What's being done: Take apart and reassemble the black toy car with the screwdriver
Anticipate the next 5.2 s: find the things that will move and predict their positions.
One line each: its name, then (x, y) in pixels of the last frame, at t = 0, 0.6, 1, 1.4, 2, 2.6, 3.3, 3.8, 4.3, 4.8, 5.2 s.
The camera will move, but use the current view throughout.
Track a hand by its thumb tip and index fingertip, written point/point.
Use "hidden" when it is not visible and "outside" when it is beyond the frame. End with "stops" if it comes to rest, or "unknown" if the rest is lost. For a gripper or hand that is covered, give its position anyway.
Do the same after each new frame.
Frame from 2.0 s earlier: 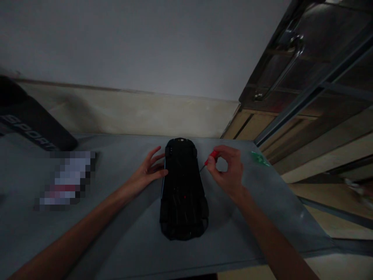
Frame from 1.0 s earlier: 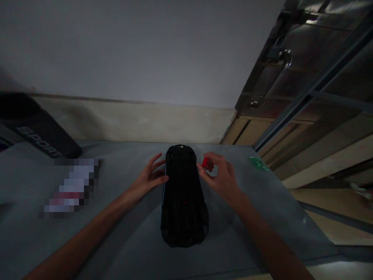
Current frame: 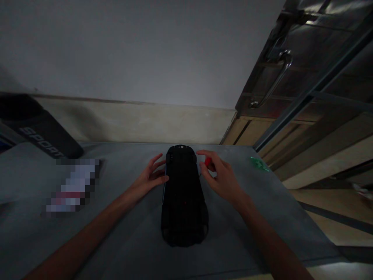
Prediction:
right hand: (201, 163)/(195, 154) (201, 165)/(192, 154) (202, 163)/(195, 155) (201, 164)/(192, 153) (204, 166)/(193, 158) (202, 163)/(194, 162) (206, 164)/(194, 158) stops

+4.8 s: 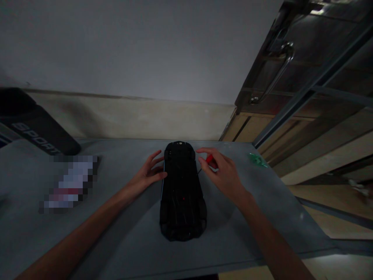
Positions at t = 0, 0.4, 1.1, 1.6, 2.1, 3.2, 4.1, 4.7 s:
red-handled screwdriver: (209, 160) (207, 159) (210, 157) (184, 160) (164, 161) (164, 166) stops
right hand: (200, 159)/(194, 154) (205, 163)/(194, 155) (205, 153)/(201, 152) (176, 157)/(180, 160) (155, 166)/(158, 165) (160, 167)/(155, 167) (161, 167)/(155, 165) (161, 169)/(157, 170)

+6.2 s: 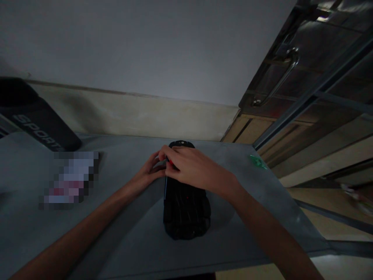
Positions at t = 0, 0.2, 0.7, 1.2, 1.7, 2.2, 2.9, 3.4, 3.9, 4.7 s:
red-handled screwdriver: (171, 164) (170, 164) (168, 161) (169, 161) (170, 160) (169, 162) (171, 161) (169, 161) (170, 161) (220, 170)
right hand: (165, 165)/(161, 163) (162, 166)/(161, 164) (163, 162)/(163, 162) (164, 162)/(163, 163) (166, 159)/(164, 160) (165, 165)/(161, 164) (164, 165)/(162, 165) (160, 163)/(161, 166) (172, 165)/(169, 173) (212, 151)/(212, 159)

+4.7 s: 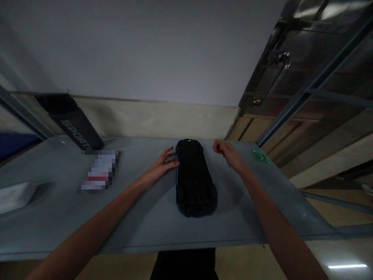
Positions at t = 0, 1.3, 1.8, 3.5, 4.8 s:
red-handled screwdriver: (222, 153) (213, 165) (213, 166) (213, 166) hidden
black toy car chassis: (194, 177) (194, 177) (194, 177) (195, 176) (227, 171)
left hand: (180, 161)/(175, 146) (177, 157)/(177, 147) (178, 157)/(178, 147) (181, 158)/(182, 148) (182, 161)/(182, 152)
right hand: (216, 145)/(217, 152) (210, 152)/(205, 153) (209, 152)/(204, 153) (200, 134)/(192, 136) (227, 158)/(218, 146)

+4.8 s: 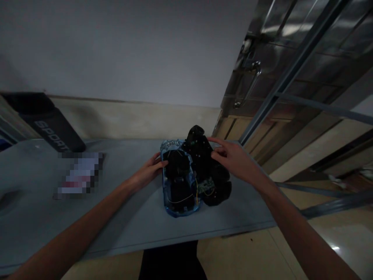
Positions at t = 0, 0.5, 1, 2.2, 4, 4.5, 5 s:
right hand: (208, 155)/(201, 145) (216, 161)/(209, 153) (213, 161)/(204, 159) unknown

